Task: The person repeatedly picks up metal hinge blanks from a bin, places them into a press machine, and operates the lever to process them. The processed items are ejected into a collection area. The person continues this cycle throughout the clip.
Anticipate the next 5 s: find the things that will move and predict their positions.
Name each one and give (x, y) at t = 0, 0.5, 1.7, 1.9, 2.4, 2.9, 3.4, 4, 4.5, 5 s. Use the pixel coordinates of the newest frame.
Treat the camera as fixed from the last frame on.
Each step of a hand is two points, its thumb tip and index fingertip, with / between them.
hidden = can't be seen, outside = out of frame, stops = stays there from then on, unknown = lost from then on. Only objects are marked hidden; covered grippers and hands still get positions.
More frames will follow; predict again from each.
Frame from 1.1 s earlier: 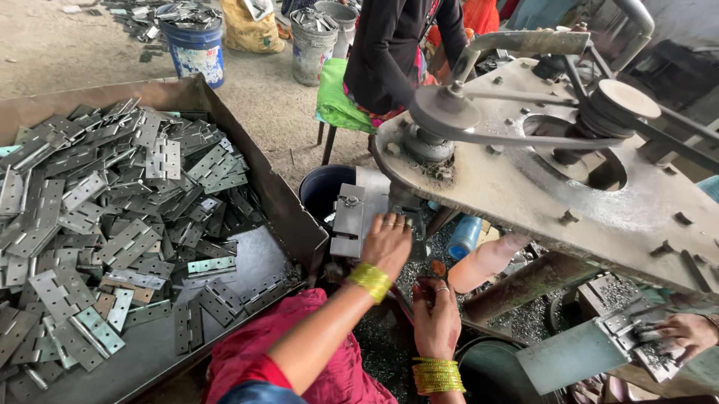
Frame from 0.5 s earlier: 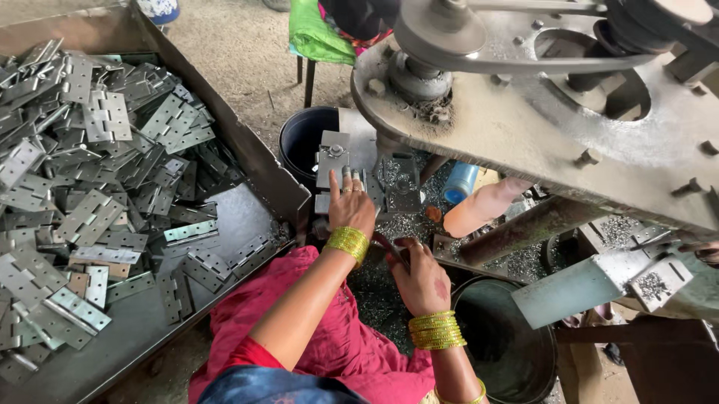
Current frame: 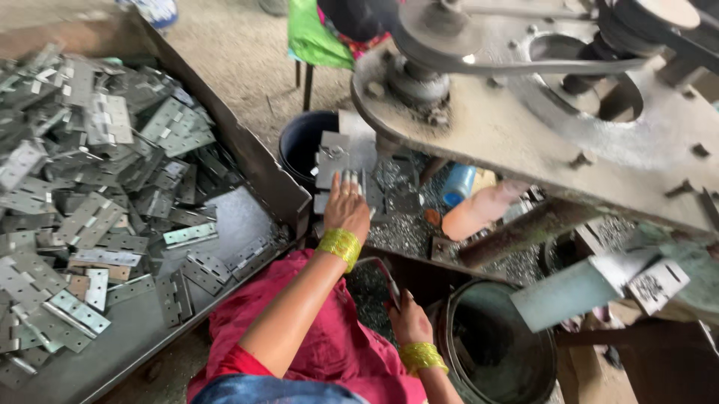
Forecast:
metal press lever: (388, 281) (388, 281) (389, 282) (392, 269) (399, 274) (391, 234) (396, 234) (398, 251) (398, 251) (372, 236)
steel hinge: (355, 181) (355, 180) (357, 157) stops
steel hinge: (253, 257) (253, 257) (253, 257) (253, 257) (253, 257) (256, 246) (262, 254) (252, 265) (228, 266) (233, 268)
left hand: (372, 205)/(355, 193) (366, 208)/(357, 198) (365, 179)/(357, 169) (365, 176)/(360, 165) (364, 189)/(363, 162) (259, 261)/(246, 240) (259, 261)/(250, 252) (239, 278)/(227, 261) (225, 269)/(210, 261) (240, 266)/(240, 258)
right hand: (389, 301)/(402, 293) (389, 299)/(401, 291) (390, 302)/(403, 296) (396, 290)/(409, 279) (404, 299)/(414, 293) (413, 236)/(423, 232) (419, 238)/(430, 229) (332, 383)/(325, 347) outside/(300, 374) (382, 256)/(386, 246)

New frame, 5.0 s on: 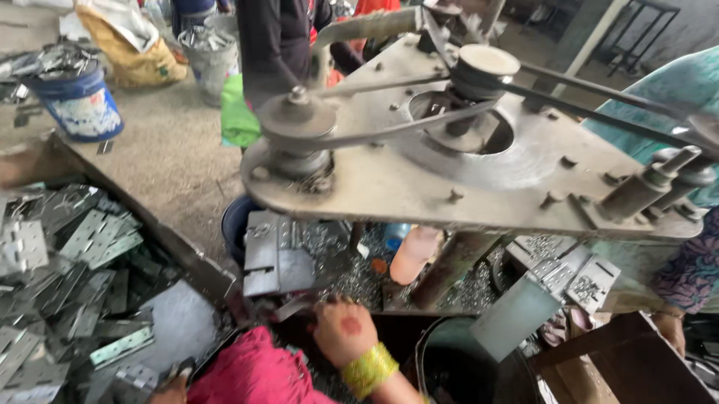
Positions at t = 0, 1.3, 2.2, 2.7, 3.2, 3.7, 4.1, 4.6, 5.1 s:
metal press lever: (306, 304) (316, 302) (336, 322) (340, 327) (327, 310) (346, 338) (346, 341) (349, 335) (345, 332)
steel hinge: (180, 371) (181, 376) (216, 346) (305, 291) (294, 259) (293, 247) (294, 241) (289, 235) (286, 224)
left hand: (190, 367)/(191, 358) (190, 386)/(194, 376) (197, 365)/(200, 345) (320, 299)/(315, 282) (301, 281)/(297, 280) (297, 276)/(297, 274) (301, 269)/(297, 263) (294, 257)/(293, 248) (298, 250)/(294, 243)
right hand: (320, 323)/(323, 311) (345, 317)/(337, 306) (367, 343)/(360, 328) (358, 350)/(353, 328) (344, 340)/(343, 312) (355, 364)/(366, 347) (351, 364)/(364, 350) (356, 361)/(365, 352) (354, 347)/(366, 327)

